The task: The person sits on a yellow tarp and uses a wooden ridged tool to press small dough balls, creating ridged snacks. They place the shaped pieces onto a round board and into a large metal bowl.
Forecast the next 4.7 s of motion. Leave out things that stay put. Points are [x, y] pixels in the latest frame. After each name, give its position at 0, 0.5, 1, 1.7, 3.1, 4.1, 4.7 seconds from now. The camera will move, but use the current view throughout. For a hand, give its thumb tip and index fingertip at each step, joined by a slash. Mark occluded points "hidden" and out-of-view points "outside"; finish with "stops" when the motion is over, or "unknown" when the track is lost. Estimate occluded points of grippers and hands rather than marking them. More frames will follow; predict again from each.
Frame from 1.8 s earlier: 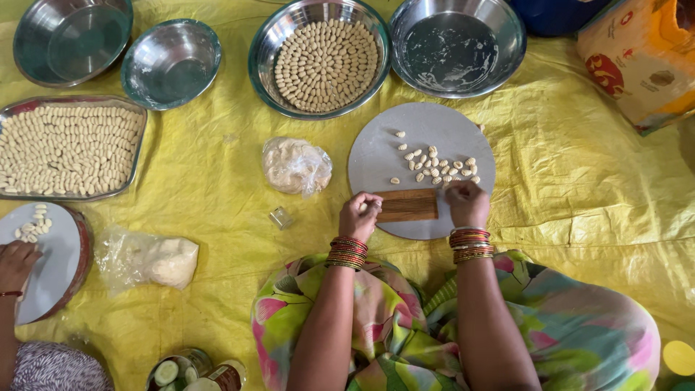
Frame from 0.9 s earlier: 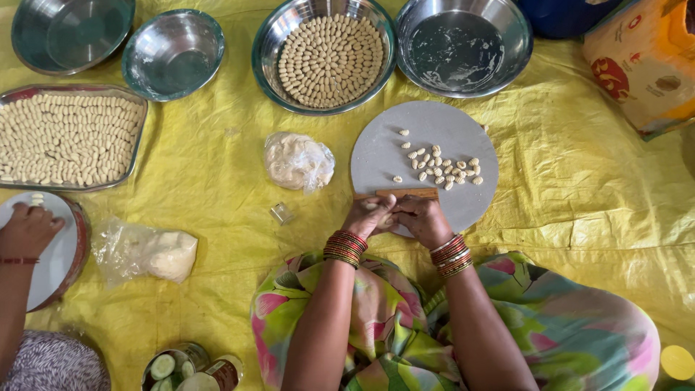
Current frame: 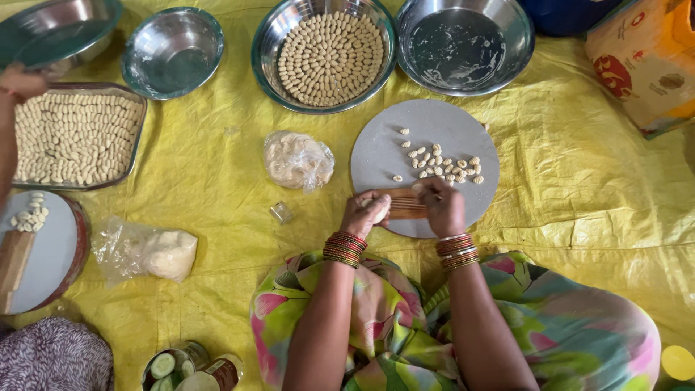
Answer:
palm-sized dough lump: [379, 212] [367, 209] [366, 211] [360, 204] [348, 203] [351, 203] hidden
small dough piece: hidden [429, 187] [437, 184] [442, 181] hidden [408, 201] [416, 200]
left hand: [387, 197]/[387, 204] [375, 201]/[374, 184] [365, 192]/[372, 191] [383, 208]/[376, 192] [377, 196]/[363, 206] [375, 195]/[359, 206] [373, 195]/[357, 205]
right hand: [418, 190]/[417, 188] [437, 188]/[433, 185] [438, 183]/[434, 184] [440, 177]/[431, 189] [431, 190]/[433, 186] [411, 201]/[413, 195] [421, 200]/[421, 196]

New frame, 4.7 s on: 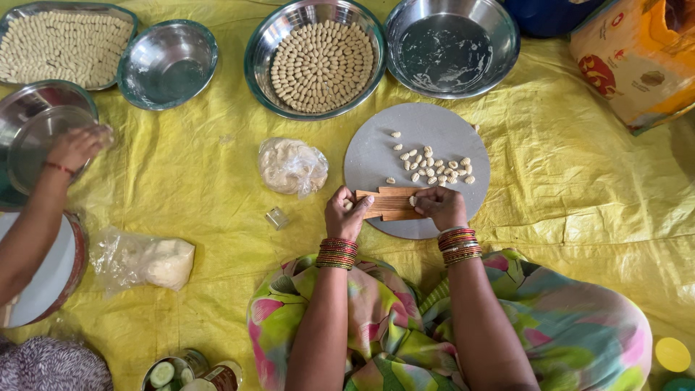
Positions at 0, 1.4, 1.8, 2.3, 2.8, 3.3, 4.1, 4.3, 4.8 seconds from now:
palm-sized dough lump: hidden hidden [349, 205] [370, 215] [381, 219] [381, 220] [373, 214] [368, 207] [343, 201]
small dough piece: [413, 200] hidden hidden [400, 172] stops
left hand: [370, 196]/[354, 206] [364, 204]/[348, 211] [350, 199]/[345, 200] [358, 189]/[377, 190] [383, 192]/[393, 206] [381, 197]/[389, 205] [384, 208]/[371, 179] [380, 200]/[369, 176] [360, 187]/[348, 206]
right hand: [417, 200]/[418, 195] [427, 195]/[432, 198] [419, 199]/[426, 195] [377, 224]/[371, 200] [390, 215]/[386, 209] [391, 217]/[384, 205] [425, 184]/[429, 176] [425, 191]/[421, 185] [424, 187]/[424, 185]

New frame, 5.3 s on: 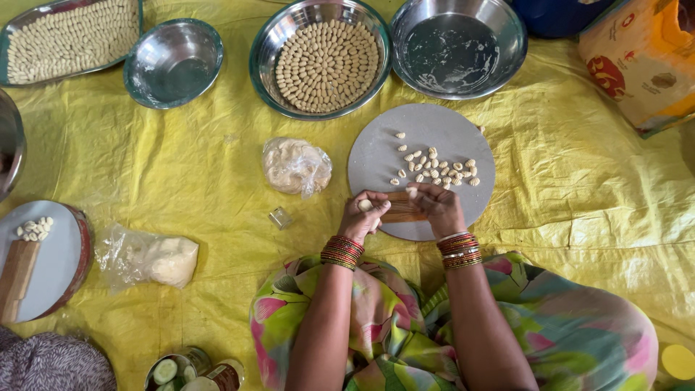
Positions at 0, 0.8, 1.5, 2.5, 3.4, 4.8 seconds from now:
ridged wooden board: [397, 206] [397, 206] [397, 206] [397, 206] [382, 184] [354, 128]
palm-sized dough lump: [366, 206] [379, 223] [371, 215] [350, 213] hidden [346, 199]
small dough piece: [412, 192] [412, 191] [412, 191] hidden hidden [390, 197]
left hand: [389, 203]/[385, 202] [386, 196]/[390, 207] [377, 199]/[374, 204] [343, 194]/[348, 198] [367, 203]/[351, 210] [359, 183]/[350, 197]
right hand: [415, 191]/[411, 188] [389, 209]/[395, 202] [412, 194]/[414, 187] [421, 195]/[420, 191] [426, 192]/[423, 185] [391, 197]/[391, 193]

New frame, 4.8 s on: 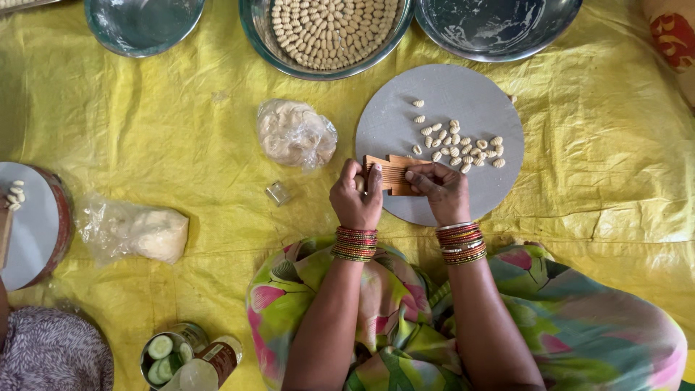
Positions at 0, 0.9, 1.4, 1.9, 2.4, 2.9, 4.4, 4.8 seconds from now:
ridged wooden board: [399, 175] [407, 179] [410, 183] [408, 183] [404, 185] [403, 188] [411, 192] [411, 192]
palm-sized dough lump: [359, 182] [358, 183] [358, 186] [352, 183] [348, 181] hidden [370, 193] [380, 195]
small dough piece: [409, 175] [417, 175] [421, 177] [421, 177] [424, 180] [420, 185] [398, 123] [398, 123]
left hand: [376, 163]/[365, 179] [374, 165]/[363, 180] [374, 167]/[363, 180] [371, 165]/[362, 179] [369, 167]/[355, 181] [364, 172]/[352, 187] [364, 159]/[378, 168] [378, 164]/[394, 164]
right hand: [411, 175]/[411, 170] [421, 176]/[423, 170] [432, 175]/[430, 171] [434, 174]/[432, 171] [425, 180]/[432, 176] [421, 187]/[432, 183] [401, 191]/[400, 162] [386, 204]/[383, 185]

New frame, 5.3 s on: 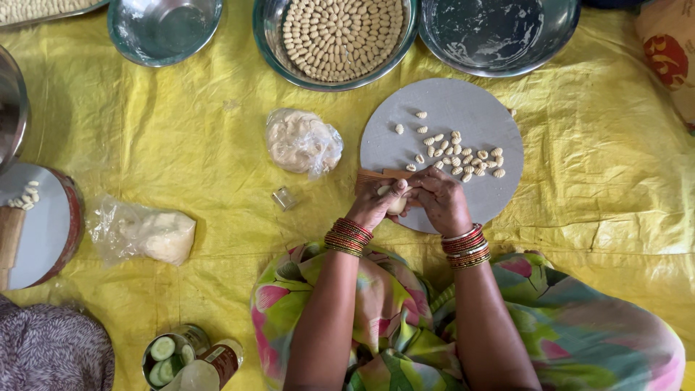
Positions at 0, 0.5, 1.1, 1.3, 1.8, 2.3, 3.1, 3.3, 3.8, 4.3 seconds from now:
ridged wooden board: [395, 182] [395, 182] [395, 182] [395, 182] [416, 191] [408, 189] [408, 185] stops
palm-sized dough lump: [395, 201] [387, 195] [367, 195] [356, 185] [356, 187] [355, 190] [361, 185] stops
small dough piece: hidden [414, 182] [437, 172] [445, 169] [447, 168] [446, 171] [417, 183] [416, 185] [421, 185] [426, 184]
left hand: [403, 183]/[411, 193] [403, 183]/[402, 194] [367, 168]/[369, 159] [367, 164]/[369, 182] [370, 173]/[366, 179] [368, 183]/[354, 174] [388, 170]/[373, 184] stops
right hand: [413, 192]/[405, 187] [419, 182]/[417, 179] [447, 172]/[441, 167] [447, 169]/[446, 166] [449, 167]/[444, 169] [446, 170]/[440, 175] [420, 183]/[420, 178] [418, 184]/[420, 180] [427, 184]/[427, 180] [434, 182]/[432, 181]

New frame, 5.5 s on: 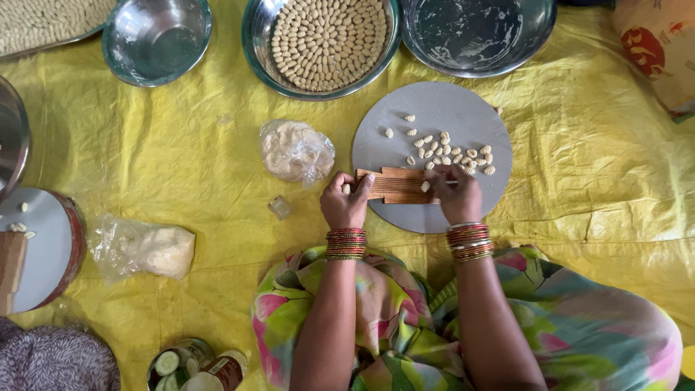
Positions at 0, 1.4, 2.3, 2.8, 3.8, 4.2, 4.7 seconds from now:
palm-sized dough lump: [346, 189] [375, 198] [385, 200] [372, 195] [360, 195] [343, 192] [344, 197]
left hand: [371, 175]/[356, 187] [364, 171]/[386, 171] [393, 188]/[393, 196] [383, 190]/[367, 157] [379, 177]/[370, 190] [359, 189]/[337, 172] [360, 189]/[342, 183]
right hand: [435, 178]/[436, 176] [381, 208]/[379, 189] [401, 188]/[397, 185] [433, 174]/[430, 167] [434, 167]/[431, 170] [433, 172]/[429, 166] [434, 173]/[432, 167]

